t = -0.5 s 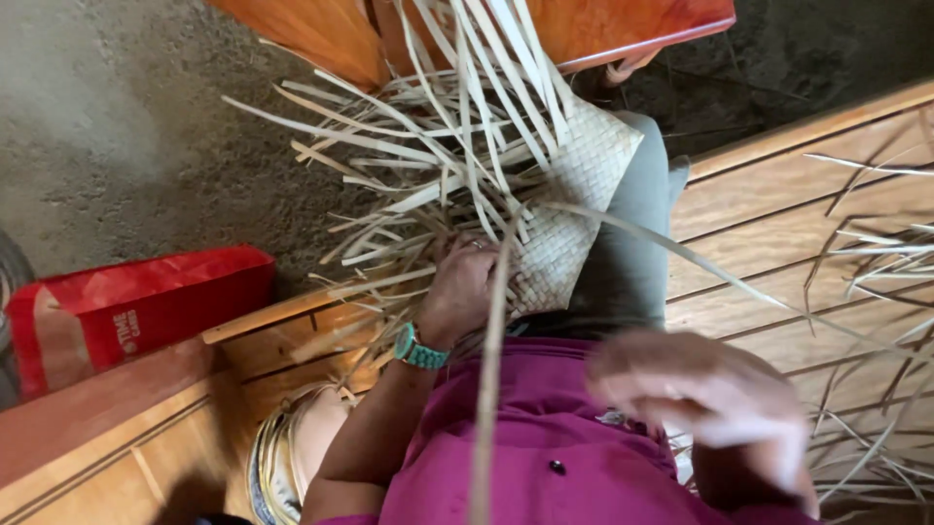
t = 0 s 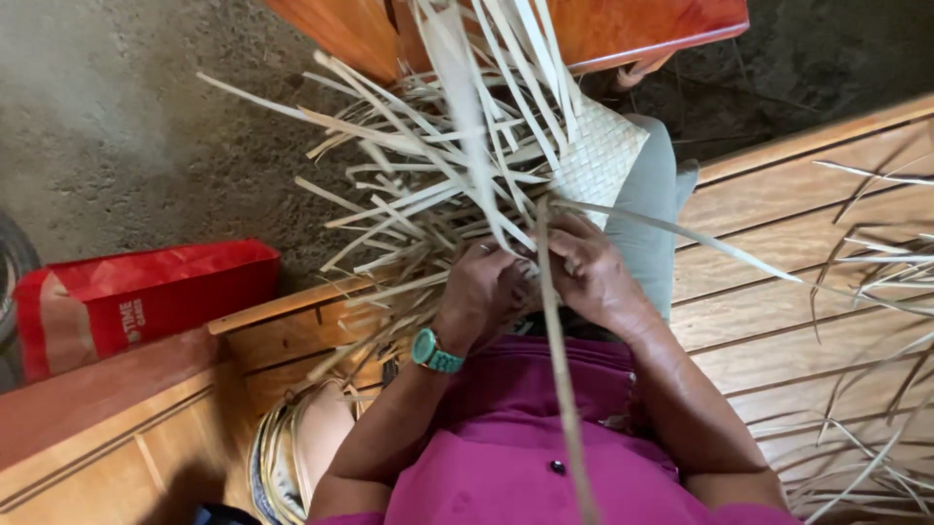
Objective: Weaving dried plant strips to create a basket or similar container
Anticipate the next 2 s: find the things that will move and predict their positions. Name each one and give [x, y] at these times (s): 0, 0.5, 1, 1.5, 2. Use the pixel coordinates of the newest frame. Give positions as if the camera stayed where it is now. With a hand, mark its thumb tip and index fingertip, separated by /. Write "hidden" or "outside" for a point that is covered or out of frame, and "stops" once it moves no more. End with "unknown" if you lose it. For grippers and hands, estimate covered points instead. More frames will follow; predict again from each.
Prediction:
left hand: [532, 261]/[533, 256] [520, 245]/[522, 247] [547, 254]/[527, 247] [545, 258]/[508, 234] [544, 264]/[537, 237]
right hand: [536, 257]/[530, 241] [544, 317]/[538, 311] [548, 272]/[533, 249] [647, 194]/[622, 205] [569, 295]/[547, 289]

